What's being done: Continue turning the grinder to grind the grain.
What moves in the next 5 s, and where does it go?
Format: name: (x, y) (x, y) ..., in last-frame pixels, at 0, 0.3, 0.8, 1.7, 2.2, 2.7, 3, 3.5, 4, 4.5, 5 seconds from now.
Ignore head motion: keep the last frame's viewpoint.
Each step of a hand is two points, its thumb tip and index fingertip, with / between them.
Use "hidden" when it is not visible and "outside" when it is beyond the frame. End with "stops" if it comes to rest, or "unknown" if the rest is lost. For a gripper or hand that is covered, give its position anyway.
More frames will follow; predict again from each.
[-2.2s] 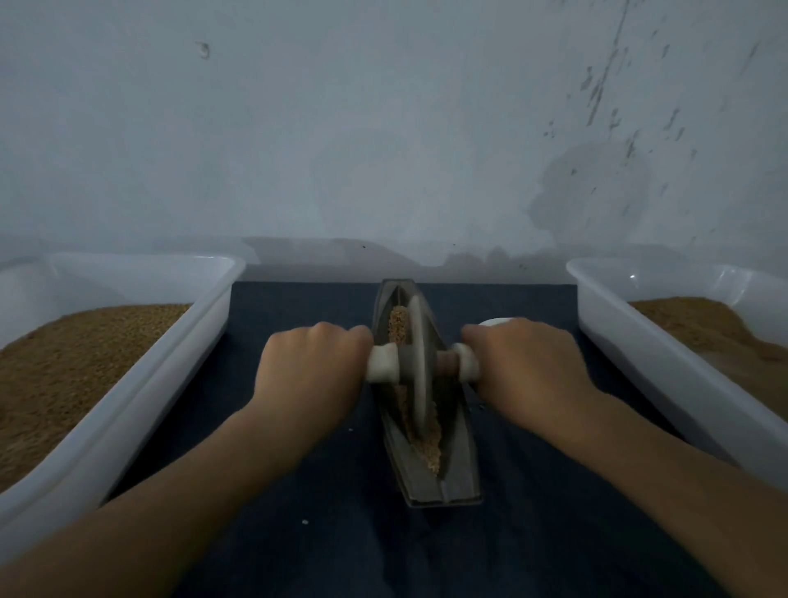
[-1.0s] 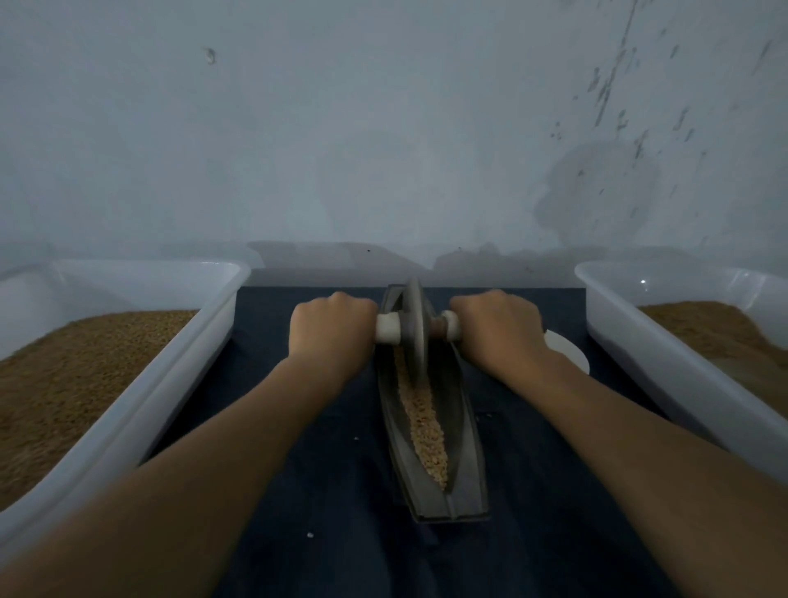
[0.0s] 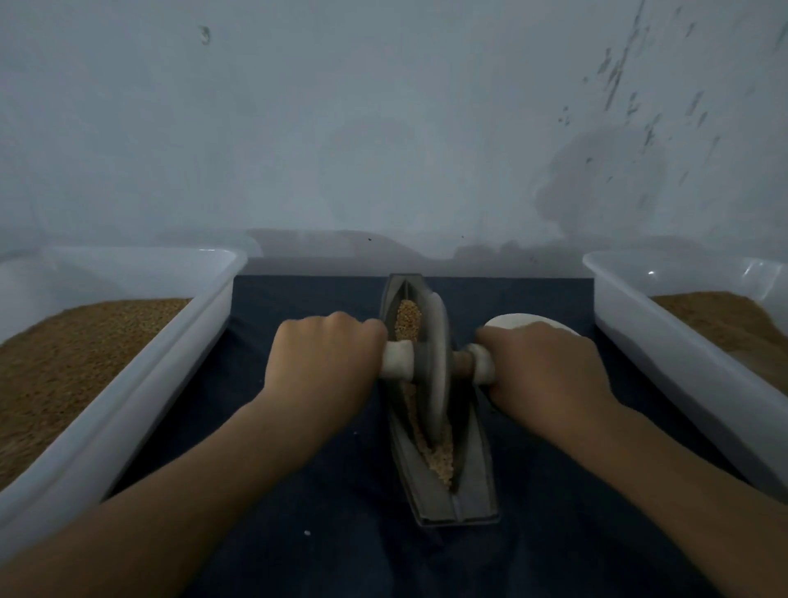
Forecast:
metal grinding wheel with white handles: (436, 363) (427, 316) (416, 320) (428, 354) (416, 310) (422, 336) (419, 340) (425, 313) (425, 345) (443, 378) (424, 347)
left hand: (341, 376)/(348, 358) (362, 309)/(363, 305) (353, 326)/(351, 321) (347, 366)/(347, 354) (358, 311)/(356, 310) (356, 332)/(354, 328) (356, 344)/(352, 339) (362, 308)/(361, 304) (353, 351)/(349, 344) (336, 392)/(345, 366) (354, 353)/(349, 345)
right hand: (495, 375)/(505, 368) (471, 331)/(474, 329) (465, 323)/(468, 317) (494, 370)/(496, 359) (464, 308)/(466, 307) (476, 337)/(480, 329) (479, 343)/(483, 335) (468, 323)/(473, 320) (483, 347)/(490, 344) (509, 392)/(519, 380) (484, 354)/(489, 344)

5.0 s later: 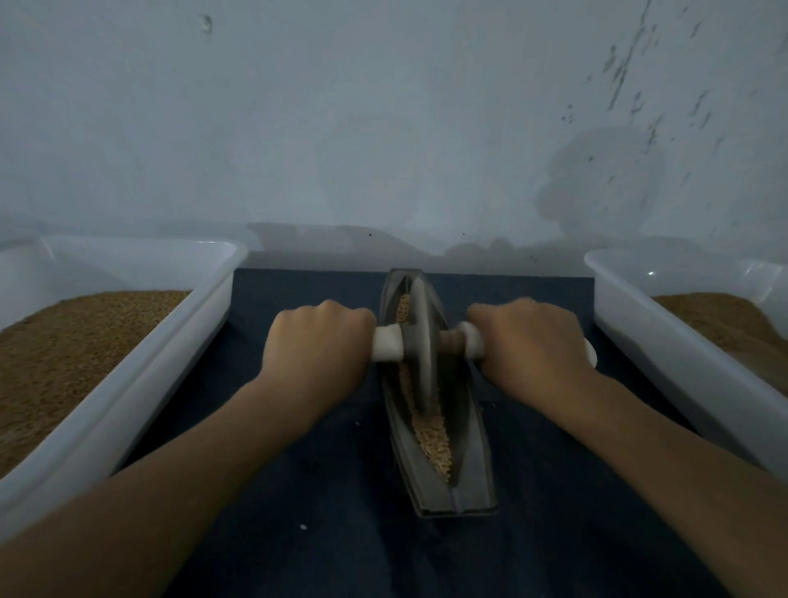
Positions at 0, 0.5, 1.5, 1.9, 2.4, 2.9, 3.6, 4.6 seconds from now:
metal grinding wheel with white handles: (425, 343) (422, 313) (436, 368) (424, 315) (421, 307) (421, 347) (431, 353) (418, 331)
left hand: (354, 348)/(350, 340) (361, 313)/(361, 307) (342, 376)/(347, 352) (363, 307)/(363, 301) (361, 306)/(359, 302) (349, 352)/(347, 342) (346, 362)/(346, 348) (357, 333)/(353, 331)
right hand: (484, 351)/(490, 341) (468, 321)/(474, 318) (503, 375)/(511, 361) (469, 325)/(479, 324) (466, 315)/(472, 312) (484, 345)/(492, 340) (496, 363)/(503, 356) (478, 332)/(479, 326)

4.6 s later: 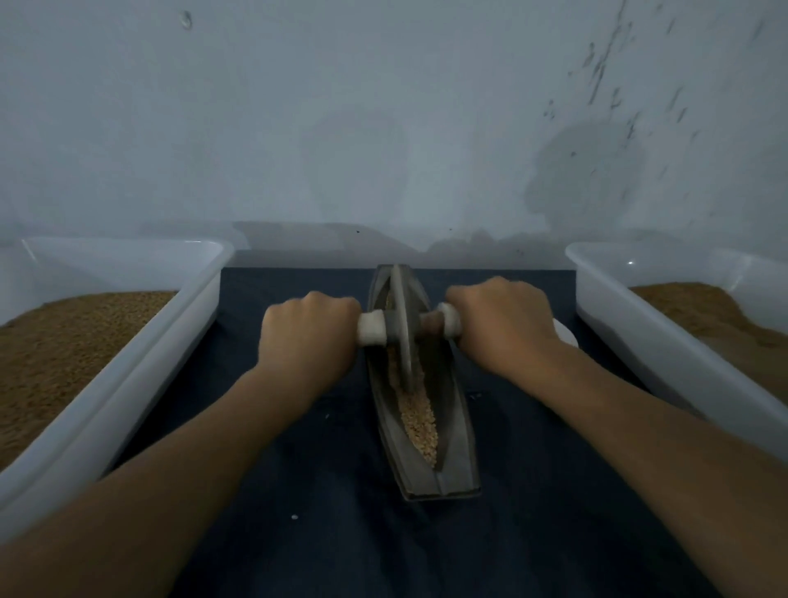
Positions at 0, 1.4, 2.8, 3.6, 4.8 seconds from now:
metal grinding wheel with white handles: (405, 325) (420, 344) (418, 361) (415, 346) (421, 359)
left hand: (345, 329)/(341, 327) (347, 345)/(347, 336) (331, 376)/(333, 360) (336, 359)/(335, 348) (330, 374)/(336, 352)
right hand: (463, 325)/(464, 319) (477, 358)/(488, 352) (497, 371)/(498, 357) (486, 357)/(486, 344) (497, 372)/(494, 359)

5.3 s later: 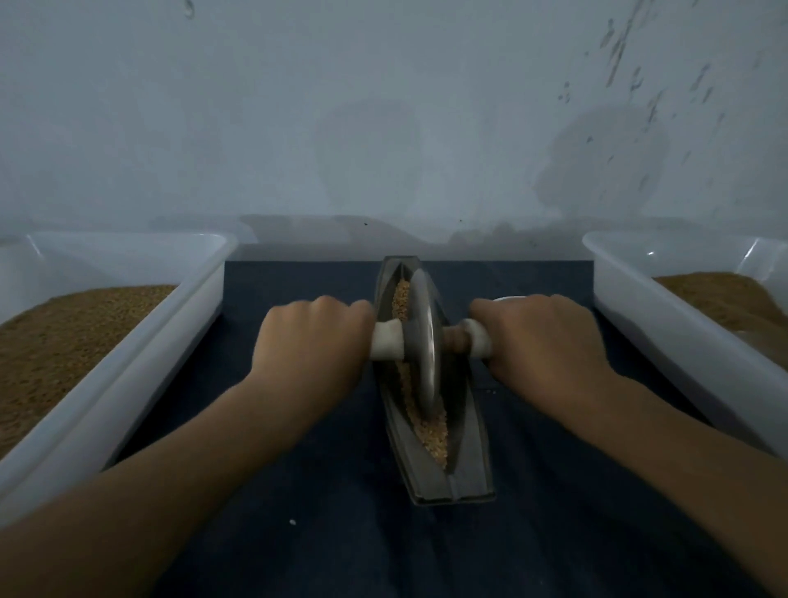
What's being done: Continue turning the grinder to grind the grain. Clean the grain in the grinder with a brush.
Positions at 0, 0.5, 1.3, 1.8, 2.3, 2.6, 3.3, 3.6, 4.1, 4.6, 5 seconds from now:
metal grinding wheel with white handles: (426, 340) (418, 300) (426, 334) (418, 285) (421, 301) (420, 306) (364, 270) (340, 260) (320, 259) (332, 260) (327, 258)
small brush with orange handle: hidden hidden hidden hidden hidden hidden (553, 344) (533, 276) (408, 295) (415, 304) (409, 284)
left hand: (342, 356)/(344, 338) (353, 295)/(352, 291) (349, 340)/(348, 327) (359, 281)/(362, 277) (359, 293)/(361, 290) (351, 309)/(350, 305) (343, 307)/(333, 315) (329, 306)/(323, 316) stops
right hand: (502, 351)/(499, 340) (467, 300)/(470, 297) (491, 342)/(501, 338) (460, 297)/(466, 296) (468, 311)/(479, 308) (471, 321)/(465, 298) (563, 362)/(563, 334) (537, 270)/(539, 270) (403, 289)/(416, 303) (422, 305)/(447, 338) (412, 285)/(421, 308)

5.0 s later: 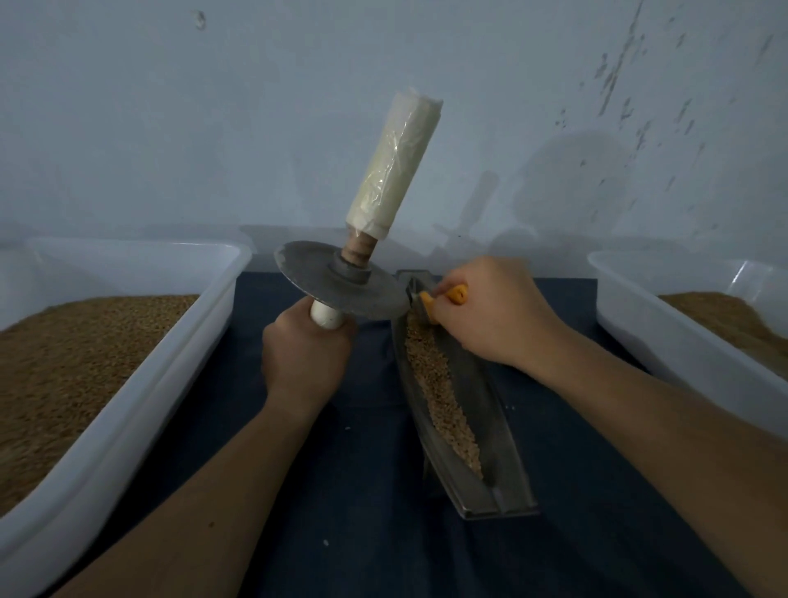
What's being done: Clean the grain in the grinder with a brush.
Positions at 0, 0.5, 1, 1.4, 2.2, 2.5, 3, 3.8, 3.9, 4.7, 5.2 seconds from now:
metal grinding wheel with white handles: (348, 273) (363, 279) (358, 273) (354, 270) (363, 272) (365, 274) (370, 276) (372, 276) (367, 276) (387, 291) (398, 301)
small brush with orange handle: (433, 300) (439, 297) (452, 337) (563, 378) (552, 385) (480, 392) (499, 412) (487, 340) (482, 363) (589, 351) (577, 355)
left hand: (345, 318)/(338, 328) (360, 316)/(346, 327) (353, 320)/(343, 325) (350, 320)/(339, 328) (354, 321)/(344, 326) (357, 324)/(347, 328) (358, 325)/(351, 326) (360, 325)/(348, 328) (360, 325)/(348, 329) (372, 329)/(361, 336) (367, 329)/(358, 337)
right hand: (437, 301)/(445, 323) (443, 282)/(453, 309) (461, 324)/(464, 347) (569, 367)/(540, 380) (545, 374)/(528, 396) (457, 367)/(477, 396) (469, 388)/(490, 419) (477, 326)/(483, 358) (480, 341)/(480, 365) (586, 369)/(557, 324) (577, 336)/(575, 250)

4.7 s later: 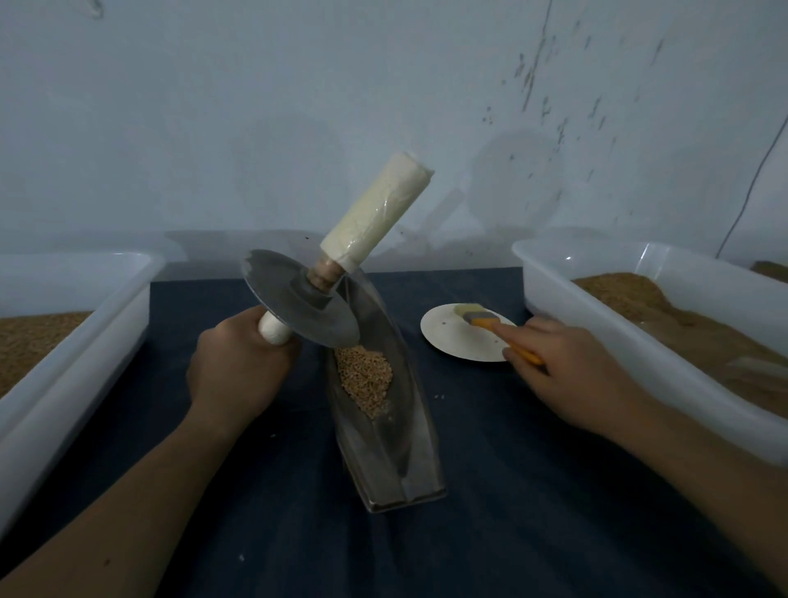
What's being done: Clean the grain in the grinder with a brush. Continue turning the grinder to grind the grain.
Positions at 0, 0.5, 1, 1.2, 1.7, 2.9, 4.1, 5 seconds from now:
metal grinding wheel with white handles: (310, 291) (322, 301) (365, 335) (359, 319) (371, 351) (385, 362) (380, 358) (367, 316)
small brush with orange handle: (505, 335) (488, 340) hidden hidden hidden hidden hidden hidden
left hand: (298, 331)/(285, 339) (293, 331)/(282, 341) (291, 361)/(293, 346) (296, 330)/(293, 325) (300, 360)/(297, 353) (290, 368)/(296, 355) (297, 364)/(298, 353) (304, 320)/(304, 312)
right hand: (506, 352)/(477, 312) (488, 322)/(479, 240) (418, 341)/(423, 329) (402, 317)/(409, 307) (426, 357)/(434, 347) (440, 364)/(459, 359) (439, 366)/(456, 356) (407, 326)/(420, 322)

